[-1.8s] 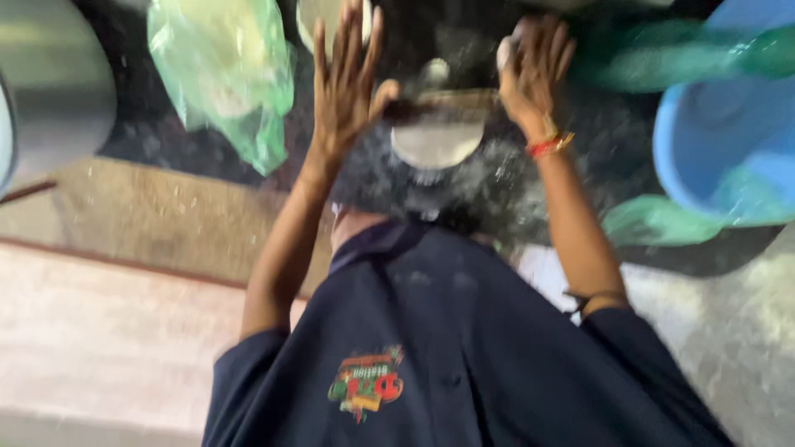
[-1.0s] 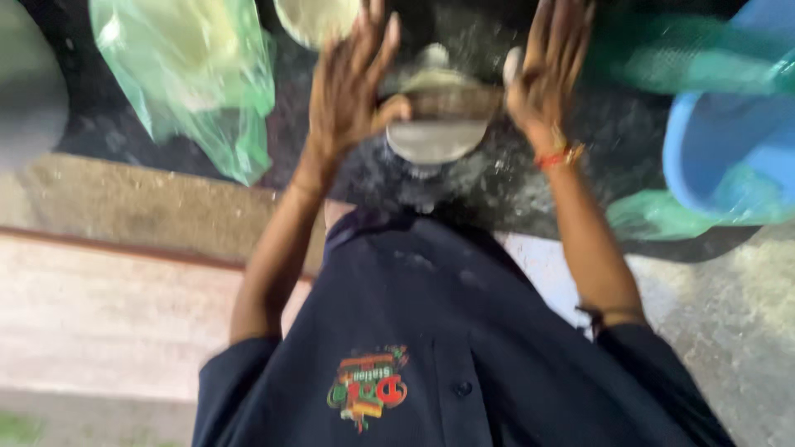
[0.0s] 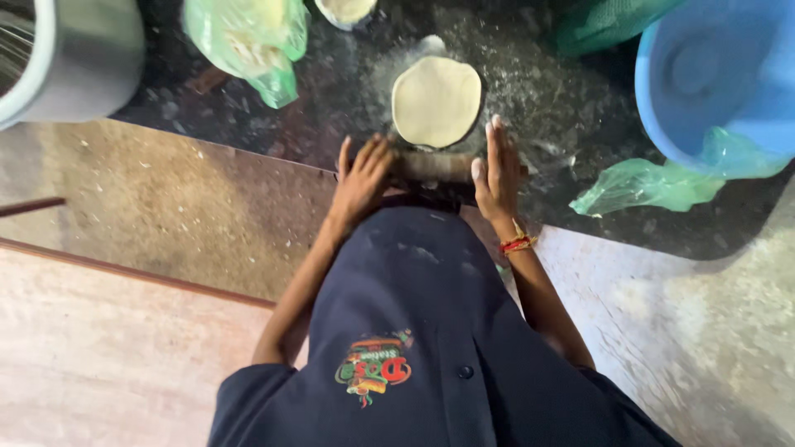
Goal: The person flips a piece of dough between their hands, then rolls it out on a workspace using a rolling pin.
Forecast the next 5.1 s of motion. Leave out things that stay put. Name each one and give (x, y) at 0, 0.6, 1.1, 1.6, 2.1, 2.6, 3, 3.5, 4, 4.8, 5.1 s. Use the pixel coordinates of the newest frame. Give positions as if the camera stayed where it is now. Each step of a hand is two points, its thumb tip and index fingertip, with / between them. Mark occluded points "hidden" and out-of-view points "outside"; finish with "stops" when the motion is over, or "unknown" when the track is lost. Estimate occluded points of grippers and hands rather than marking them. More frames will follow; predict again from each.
wooden rolling pin: (437, 168) (385, 212) (329, 208) (308, 177) (434, 151) (442, 101) (442, 139) (438, 111) (440, 68) (433, 87) (435, 89)
flat round piece of dough: (436, 102) (435, 113) (489, 100) (433, 105) stops
left hand: (396, 179)/(399, 147) (333, 234)/(339, 214) (286, 234)/(288, 218) (272, 213)/(255, 196) (391, 167)/(395, 137) (400, 62)/(390, 12) (402, 119)/(386, 74) (406, 110)/(390, 59) (394, 36)/outside (402, 100)/(389, 58) (399, 99)/(388, 55)
right hand: (475, 152)/(489, 117) (431, 87)/(431, 85) (482, 90)/(476, 82) (395, 177)/(398, 171) (507, 123)/(510, 105) (503, 69)/(521, 35) (501, 104)/(521, 80) (496, 85)/(515, 58) (504, 31)/(506, 24) (479, 77)/(503, 40) (477, 89)/(502, 50)

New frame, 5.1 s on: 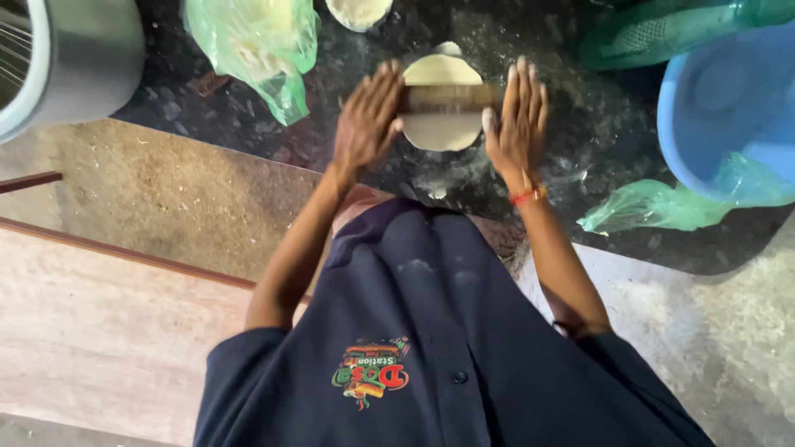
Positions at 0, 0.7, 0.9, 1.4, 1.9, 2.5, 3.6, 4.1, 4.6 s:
wooden rolling pin: (445, 98) (446, 99) (447, 93) (444, 127) (442, 118) (447, 92) (437, 125) (443, 81) (443, 76)
left hand: (407, 110)/(396, 62) (410, 113)/(397, 67) (407, 108)/(395, 61) (438, 84)/(437, 30) (430, 62)/(430, 17) (442, 45)/(430, 17) (405, 71)/(394, 40) (412, 1)/(401, 19) (439, 45)/(431, 31)
right hand: (489, 99)/(518, 58) (490, 116)/(521, 72) (488, 113)/(520, 70) (521, 104)/(543, 73) (519, 80)/(543, 60) (526, 69)/(549, 49) (509, 112)/(525, 93) (522, 43)/(534, 37) (522, 36)/(539, 25)

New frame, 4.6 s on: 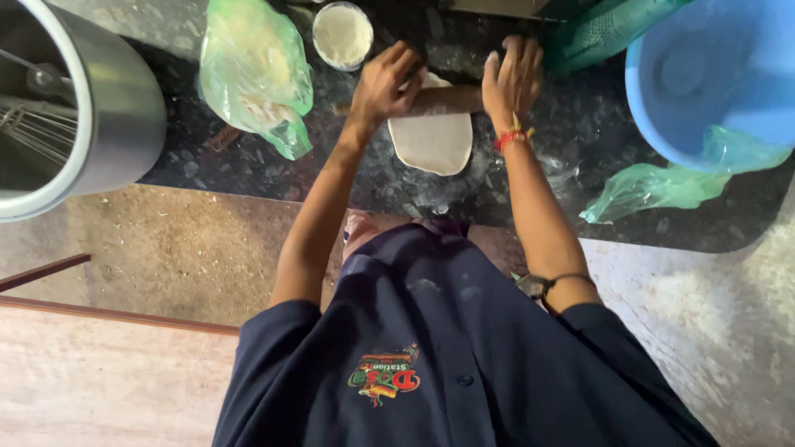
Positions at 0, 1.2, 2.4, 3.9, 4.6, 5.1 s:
wooden rolling pin: (430, 102) (430, 178) (328, 222) (431, 166) (422, 125) (417, 90)
flat round piece of dough: (431, 124) (431, 124) (429, 144) (426, 135) stops
left hand: (421, 75)/(413, 65) (409, 195)/(427, 165) (307, 249)/(294, 237) (408, 184)/(406, 160) (349, 105)/(314, 77) (339, 58)/(306, 36)
right hand: (493, 59)/(506, 48) (455, 128)/(465, 94) (422, 126)/(425, 117) (487, 118)/(487, 105) (476, 65)/(488, 48) (482, 18)/(488, 18)

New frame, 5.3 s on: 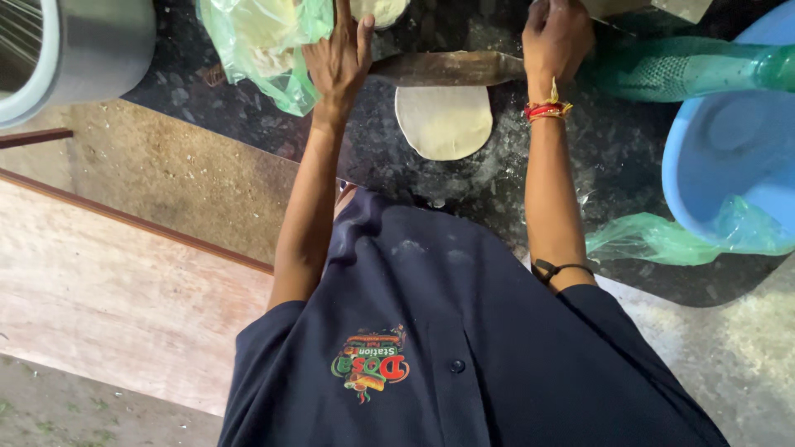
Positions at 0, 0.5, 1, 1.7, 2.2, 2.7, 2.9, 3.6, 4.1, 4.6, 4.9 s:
wooden rolling pin: (447, 68) (448, 75) (440, 108) (440, 131) (445, 156) (441, 173) (446, 131) (456, 72) (454, 104) (462, 75) (447, 145)
left hand: (367, 19)/outside (374, 48)/(342, 7) (376, 92)/(342, 44) (379, 118)/(356, 73) (403, 165)/(378, 115) (397, 187)/(379, 142) (405, 131)/(387, 84) (409, 47)/outside (414, 115)/(395, 69) (416, 73)/(408, 27) (406, 168)/(402, 126)
right hand: (541, 0)/(548, 2) (530, 18)/(553, 1) (514, 74)/(533, 65) (507, 117)/(538, 81) (506, 149)/(534, 115) (500, 169)/(528, 139) (514, 116)/(544, 83) (544, 25)/(550, 17) (523, 86)/(538, 49) (525, 48)/(554, 3) (493, 164)/(510, 130)

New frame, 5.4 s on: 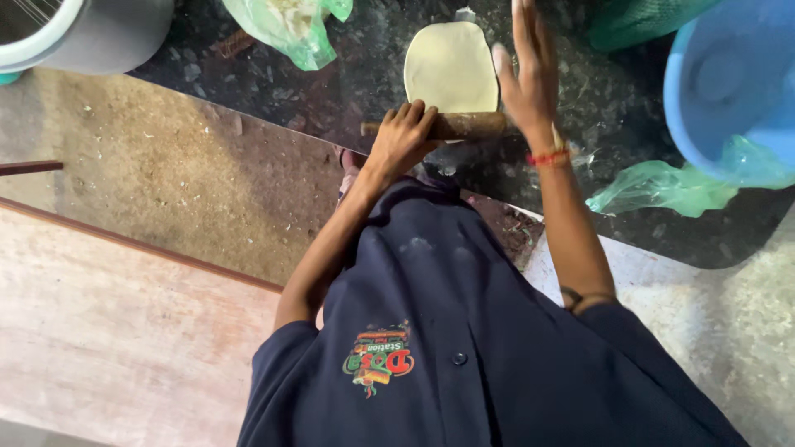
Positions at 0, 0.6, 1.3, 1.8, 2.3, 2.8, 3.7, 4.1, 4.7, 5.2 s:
wooden rolling pin: (453, 125) (278, 159) (265, 149) (270, 130) (367, 120) (449, 122) (467, 58) (460, 86) (442, 114) (436, 86)
flat round piece of dough: (451, 77) (447, 83) (490, 104) (513, 67) (442, 94) stops
left hand: (435, 145)/(429, 112) (271, 197)/(296, 206) (255, 181)/(294, 185) (251, 160)/(285, 157) (350, 156)/(336, 118) (429, 126)/(432, 82) (454, 24)/outside (448, 74)/(443, 15) (409, 107)/(404, 61) (406, 66)/(393, 13)
right hand: (502, 51)/(524, 4) (442, 51)/(439, 17) (512, 85)/(518, 78) (457, 77)/(468, 64) (474, 107)/(472, 91) (502, 112)/(513, 94) (537, 10)/outside (518, 58)/(538, 30) (487, 115)/(502, 84) (495, 62)/(509, 34)

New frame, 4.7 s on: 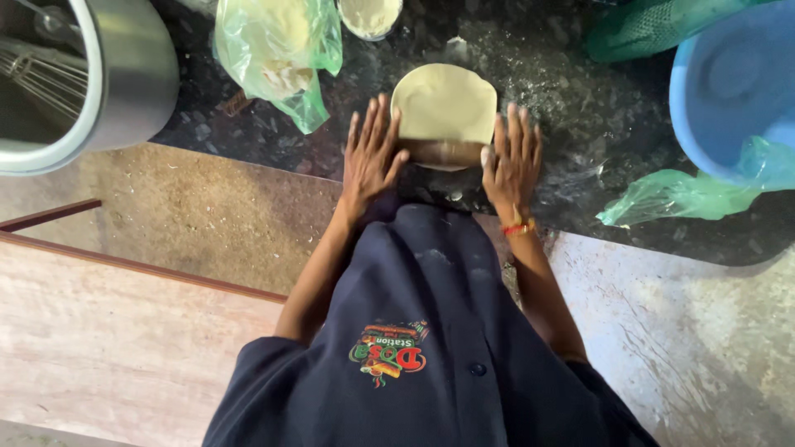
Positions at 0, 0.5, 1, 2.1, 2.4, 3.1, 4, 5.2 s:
wooden rolling pin: (441, 153) (433, 123) (429, 94) (431, 108) (427, 144) (457, 79) (443, 129) (435, 146)
left hand: (408, 150)/(398, 108) (401, 110)/(382, 63) (393, 65)/(371, 17) (397, 118)/(378, 73) (372, 157)/(366, 137) (405, 79)/(384, 35) (398, 156)/(383, 116) (382, 144)/(375, 109)
right hand: (487, 147)/(499, 115) (490, 92)/(502, 62) (490, 40)/(498, 16) (491, 66)/(500, 33) (478, 148)/(493, 122) (523, 52)/(546, 18) (500, 147)/(519, 112) (489, 156)/(514, 124)

